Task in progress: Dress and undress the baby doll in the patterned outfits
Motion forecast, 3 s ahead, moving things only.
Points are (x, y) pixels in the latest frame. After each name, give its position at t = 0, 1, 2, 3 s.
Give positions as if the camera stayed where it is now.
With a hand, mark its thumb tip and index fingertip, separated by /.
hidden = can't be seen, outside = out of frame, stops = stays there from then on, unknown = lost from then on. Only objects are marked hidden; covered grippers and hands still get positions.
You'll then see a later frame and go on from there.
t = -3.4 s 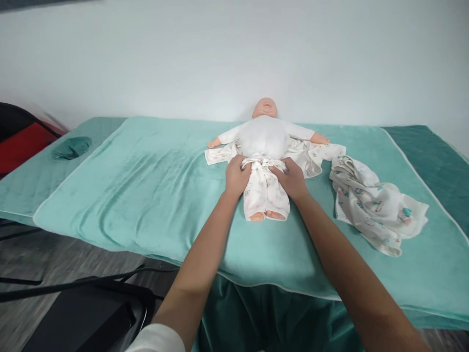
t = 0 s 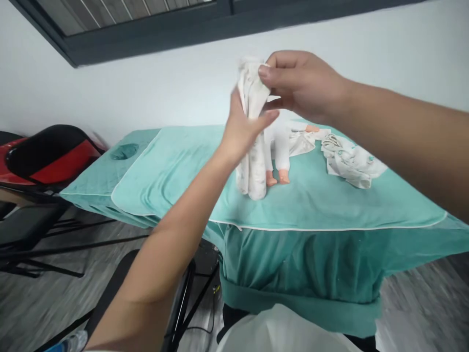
baby doll: (277, 133) (270, 135) (209, 121) (197, 129)
cream baby pants with faint print: (252, 127) (246, 181) stops
cream baby shirt with faint print: (300, 141) (300, 141) (300, 141) (280, 145)
left hand: (273, 107)/(263, 79) (255, 144)/(254, 145) (203, 123)/(207, 131) (236, 162)/(234, 160)
right hand: (255, 70)/(274, 84) (273, 120)/(282, 109) (213, 109)/(219, 112) (258, 137)/(263, 136)

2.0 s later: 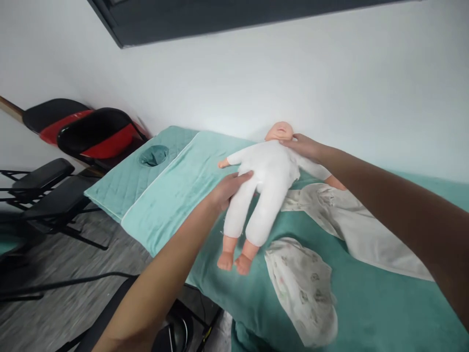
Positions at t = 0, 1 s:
baby doll: (268, 170) (247, 176)
cream baby shirt with faint print: (359, 225) (387, 247)
left hand: (259, 172)/(260, 180) (300, 265)/(293, 247)
right hand: (276, 141)/(281, 139) (337, 200)/(343, 197)

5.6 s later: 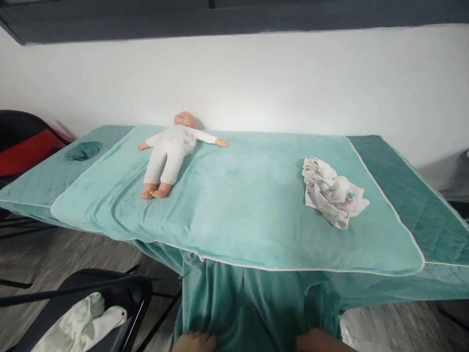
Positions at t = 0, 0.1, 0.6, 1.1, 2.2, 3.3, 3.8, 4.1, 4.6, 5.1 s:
white baby shirt with teal print: (317, 176) (317, 176) (317, 175) (275, 178) (272, 187) (281, 191) (282, 192) (281, 190) (270, 185) (275, 184)
white baby pants with teal print: (339, 199) (339, 199) (342, 203) (297, 203) (313, 184) (378, 194) (363, 200) (374, 205) stops
left hand: outside (223, 344)/(217, 345) (270, 198)/(272, 201) (271, 177)/(265, 169) (254, 173)/(251, 173) (255, 172)/(254, 175) (260, 172)/(260, 173) (278, 166)/(274, 168) (248, 159)/(253, 153) (215, 157)/(223, 151)

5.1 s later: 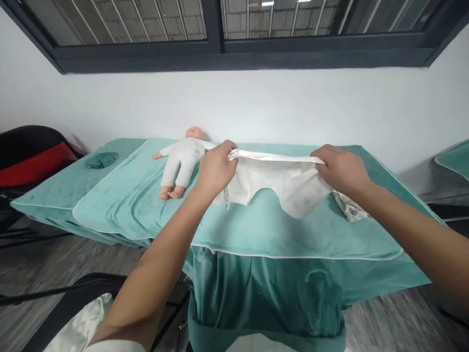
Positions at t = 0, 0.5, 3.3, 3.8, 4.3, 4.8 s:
white baby shirt with teal print: (276, 180) (267, 191) (267, 186) stops
left hand: (233, 156)/(237, 153) (234, 170)/(230, 166) (253, 170)/(250, 167) (252, 170)/(250, 167) (252, 170)/(251, 168) (251, 169)/(248, 161)
right hand: (321, 162)/(311, 161) (303, 163)/(296, 160) unknown

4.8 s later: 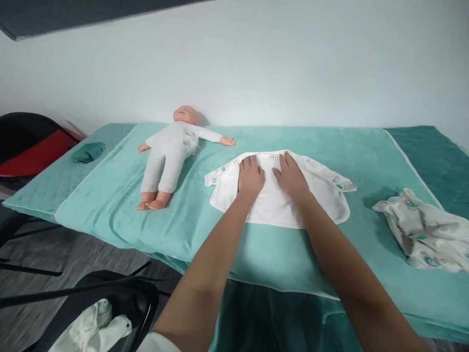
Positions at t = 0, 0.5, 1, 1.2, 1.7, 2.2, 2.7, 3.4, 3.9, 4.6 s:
white baby shirt with teal print: (277, 190) (274, 188) (274, 187) (274, 188) (273, 188) (273, 188) (272, 188) (275, 190) (276, 191) (239, 190)
left hand: (259, 167)/(254, 156) (259, 163)/(253, 152) (262, 176)/(251, 166) (262, 196)/(256, 182) (215, 189)/(213, 180) (206, 181)/(206, 170) (205, 183)/(209, 177) (206, 183)/(210, 177) (206, 184)/(211, 179) (152, 150)/(163, 157)
right hand: (275, 168)/(280, 156) (278, 167)/(280, 155) (275, 172)/(281, 161) (274, 185)/(280, 171) (276, 217)/(277, 199) (247, 190)/(253, 175) (297, 195)/(294, 182) (357, 181)/(347, 177) (335, 179)/(326, 174) (180, 121)/(193, 120)

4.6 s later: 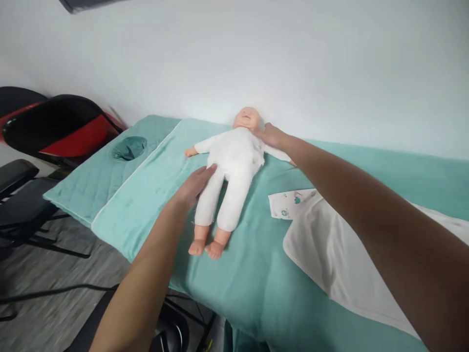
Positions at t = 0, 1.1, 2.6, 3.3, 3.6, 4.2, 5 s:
baby doll: (236, 158) (413, 243) (446, 258) (433, 253) (429, 252) (440, 257) (438, 252)
white baby shirt with teal print: (348, 254) (348, 254) (344, 245) (347, 250) (346, 250) (345, 247) (343, 242)
left hand: (217, 164)/(221, 171) (452, 274)/(404, 243) (312, 203)/(314, 205) (316, 205)/(319, 209) (335, 211)/(337, 214) (326, 204)/(322, 205) (324, 208)/(316, 213)
right hand: (249, 127)/(259, 125) (420, 178)/(424, 167) (361, 213)/(359, 202) (356, 212)/(357, 204) (352, 211)/(353, 200) outside outside

